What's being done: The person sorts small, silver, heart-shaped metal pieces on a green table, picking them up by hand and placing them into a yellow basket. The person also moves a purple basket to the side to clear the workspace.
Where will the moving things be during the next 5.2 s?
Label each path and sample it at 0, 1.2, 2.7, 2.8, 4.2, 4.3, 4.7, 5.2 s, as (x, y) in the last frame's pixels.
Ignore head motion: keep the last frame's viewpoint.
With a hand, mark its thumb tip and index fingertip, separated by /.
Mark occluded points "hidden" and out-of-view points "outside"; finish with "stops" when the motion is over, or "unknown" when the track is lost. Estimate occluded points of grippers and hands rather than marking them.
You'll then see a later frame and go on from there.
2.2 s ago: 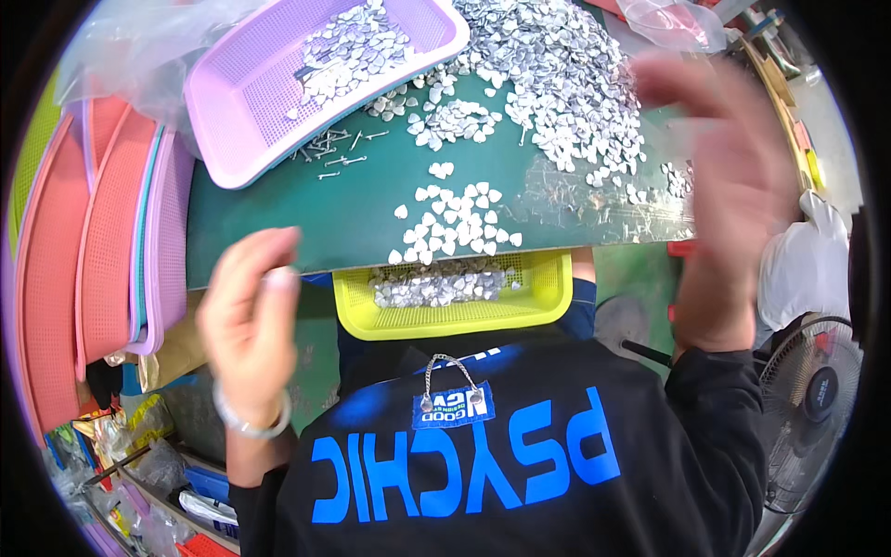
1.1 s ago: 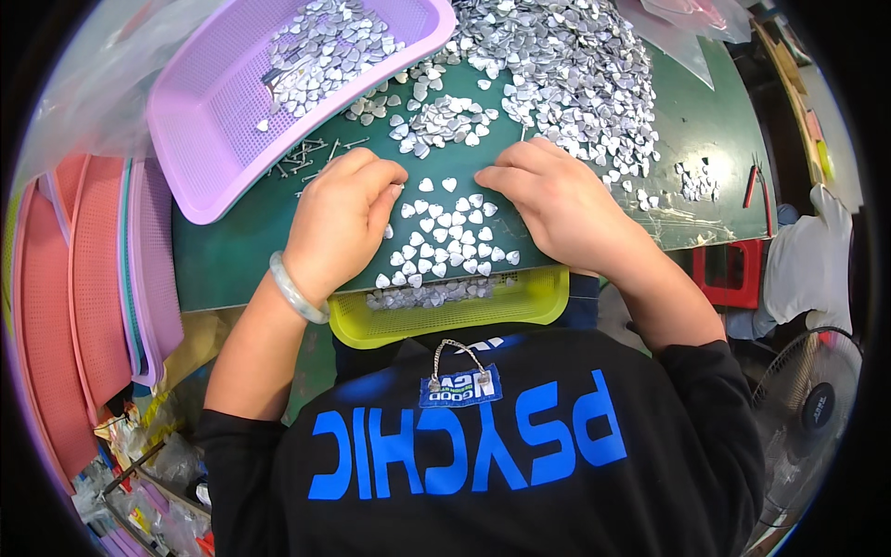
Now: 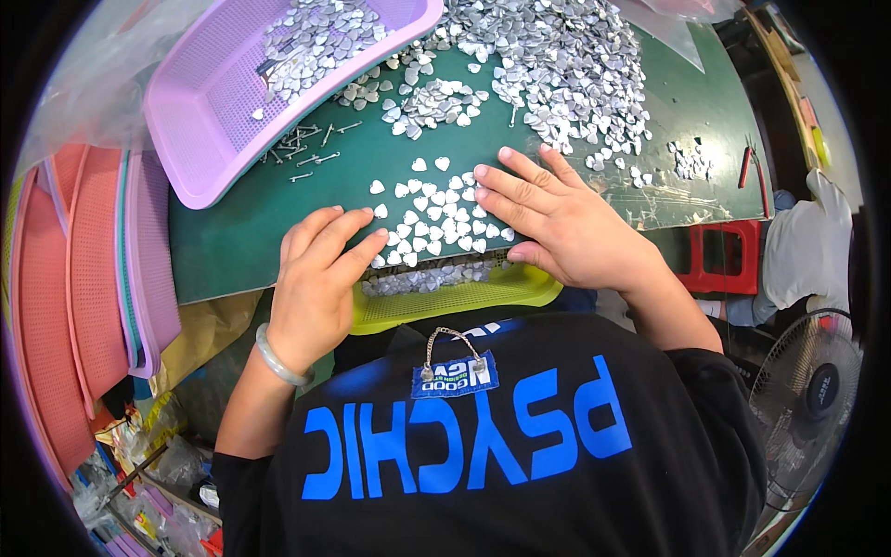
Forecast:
left hand: (346, 268)/(379, 236) (365, 253)/(396, 218) (383, 195)/(383, 182) (382, 197)/(382, 183) (345, 211)/(368, 188) (351, 214)/(378, 190) (358, 215)/(391, 194) (389, 191)/(392, 181)
right hand: (509, 254)/(482, 197) (471, 271)/(441, 192) (451, 185)/(440, 171) (452, 185)/(441, 172) (478, 175)/(456, 167) (481, 186)/(454, 180) (486, 190)/(464, 182) (457, 180)/(443, 170)

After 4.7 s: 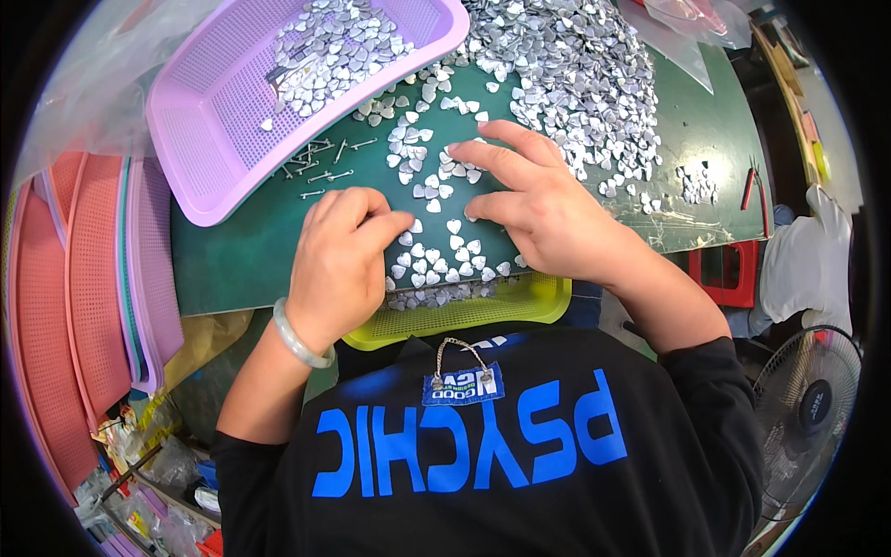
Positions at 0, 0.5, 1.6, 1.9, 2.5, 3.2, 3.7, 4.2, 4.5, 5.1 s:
left hand: (370, 234)/(404, 214) (402, 210)/(405, 201) (369, 201)/(385, 185) (366, 217)/(389, 198) (366, 220)/(389, 204) (382, 251)/(416, 228) (384, 242)/(419, 216) (373, 216)/(403, 183) (374, 222)/(402, 197) (375, 210)/(398, 190)
right hand: (500, 213)/(478, 203) (470, 201)/(457, 191) (429, 12)/(423, 4) (490, 113)/(475, 102) (483, 222)/(486, 215) (507, 238)/(479, 228) (501, 232)/(462, 214) (484, 203)/(445, 184) (482, 197)/(459, 186) (444, 188)/(437, 179)

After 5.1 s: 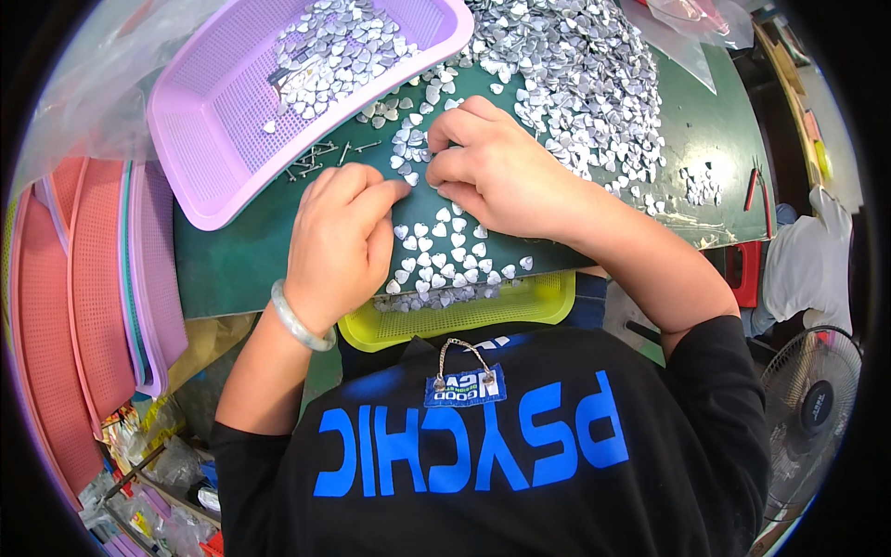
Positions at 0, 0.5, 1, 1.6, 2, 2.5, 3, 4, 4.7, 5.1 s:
left hand: (379, 213)/(402, 192) (401, 193)/(403, 186) (380, 194)/(388, 176) (376, 214)/(401, 196) (363, 191)/(386, 168) (354, 204)/(381, 175) (352, 202)/(379, 175) (408, 233)/(448, 203) (407, 200)/(434, 188) (420, 174)/(445, 157)
right hand: (448, 190)/(440, 182) (452, 189)/(442, 176) (447, 184)/(445, 176) (475, 189)/(446, 184) (437, 164)/(431, 149) (455, 156)/(432, 152) (477, 163)/(433, 154) (504, 183)/(488, 178) (494, 189)/(495, 185) (472, 167)/(471, 159)

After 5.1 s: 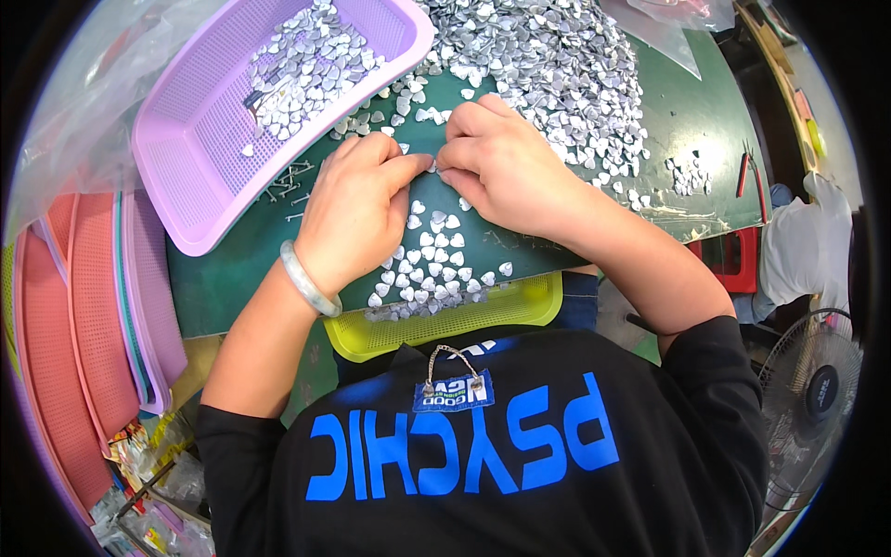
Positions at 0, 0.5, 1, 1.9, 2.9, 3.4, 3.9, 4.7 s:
silver heart-shaped metal piece: hidden hidden (453, 156) (411, 184) (416, 193) (415, 188) (418, 188) (417, 178)
left hand: (397, 185)/(421, 167) (389, 203)/(396, 181) (398, 195)/(399, 179) (404, 191)/(402, 191) (406, 192)/(416, 200) (407, 195)/(401, 199) (404, 194)/(405, 188) (404, 183)/(403, 193)
right hand: (449, 175)/(447, 167) (457, 212)/(462, 209) (469, 181)/(465, 179) (427, 192)/(424, 185) (426, 198)/(425, 195) (423, 195)/(420, 194) (425, 189)/(414, 185) (424, 190)/(410, 183)

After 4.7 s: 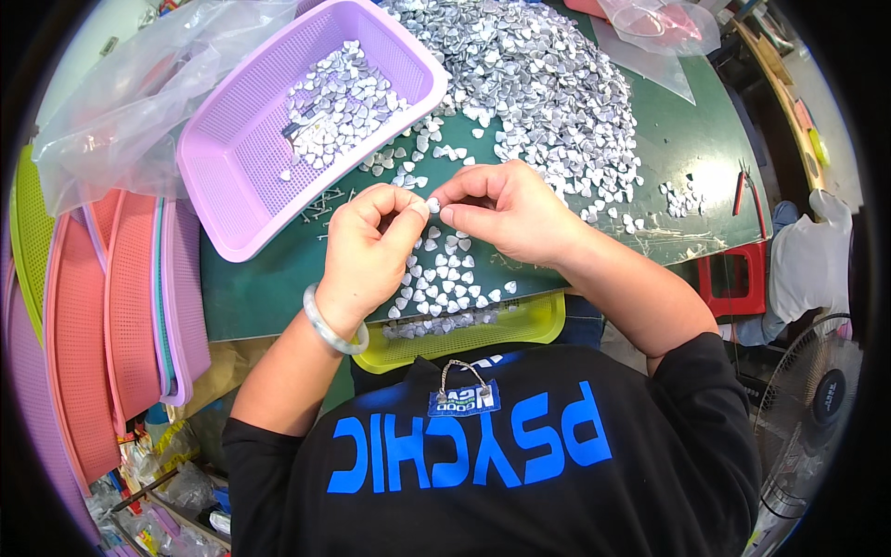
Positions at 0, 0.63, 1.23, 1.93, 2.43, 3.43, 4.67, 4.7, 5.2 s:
silver heart-shaped metal piece: (433, 205) (433, 203) (429, 202) (491, 246) (491, 246) (491, 246) hidden hidden hidden
silver heart-shaped metal piece: hidden hidden hidden hidden hidden hidden (470, 211) (470, 210) (488, 176)
left hand: (423, 210)/(422, 219) (422, 214)/(431, 212) (417, 209)/(420, 207) (410, 237)/(413, 233) (384, 262)/(385, 249) (442, 279)/(455, 248) (424, 240)/(448, 219) (424, 240)/(448, 219) (423, 248)/(451, 222)
right hand: (440, 217)/(428, 211) (443, 208)/(433, 203) (444, 216)/(420, 193) (504, 250)/(489, 237) (519, 250)/(508, 241) (510, 244)/(484, 233) (476, 214)/(475, 207) (476, 213)/(476, 207) (499, 174)/(498, 167)

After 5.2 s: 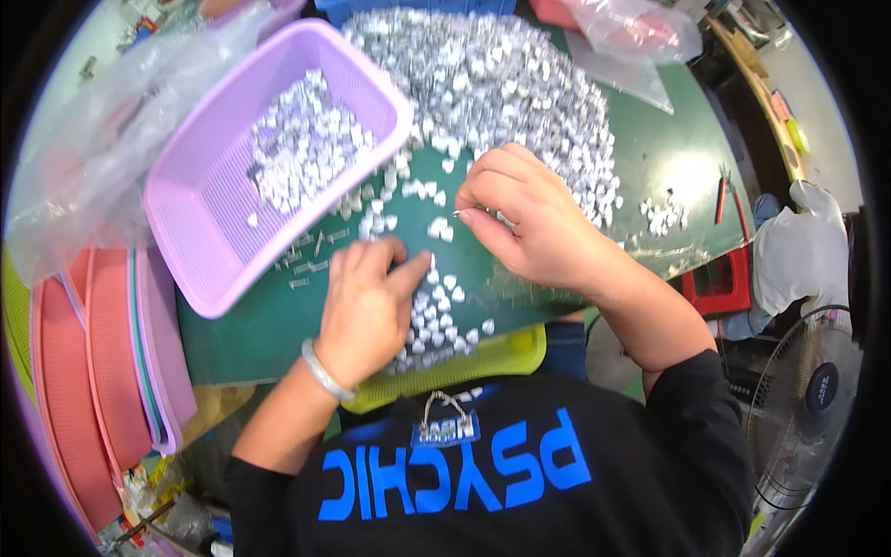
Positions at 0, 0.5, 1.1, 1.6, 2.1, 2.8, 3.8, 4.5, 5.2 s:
silver heart-shaped metal piece: (458, 213) (370, 37) hidden hidden hidden hidden hidden hidden hidden
left hand: (397, 287)/(424, 259) (393, 286)/(425, 257) (391, 289)/(424, 261) (406, 262)/(417, 233) (413, 256)/(413, 241) (406, 251)/(411, 242) (386, 259)/(423, 249) (389, 258)/(428, 249) (391, 250)/(430, 231)
right hand: (470, 210)/(469, 203) (380, 32)/(382, 27) (427, 121)/(420, 110) (469, 253)/(455, 243) (463, 228)/(455, 220) (460, 224)/(452, 218) (456, 239)/(446, 231) (466, 207)/(450, 197) (442, 203)/(441, 200)

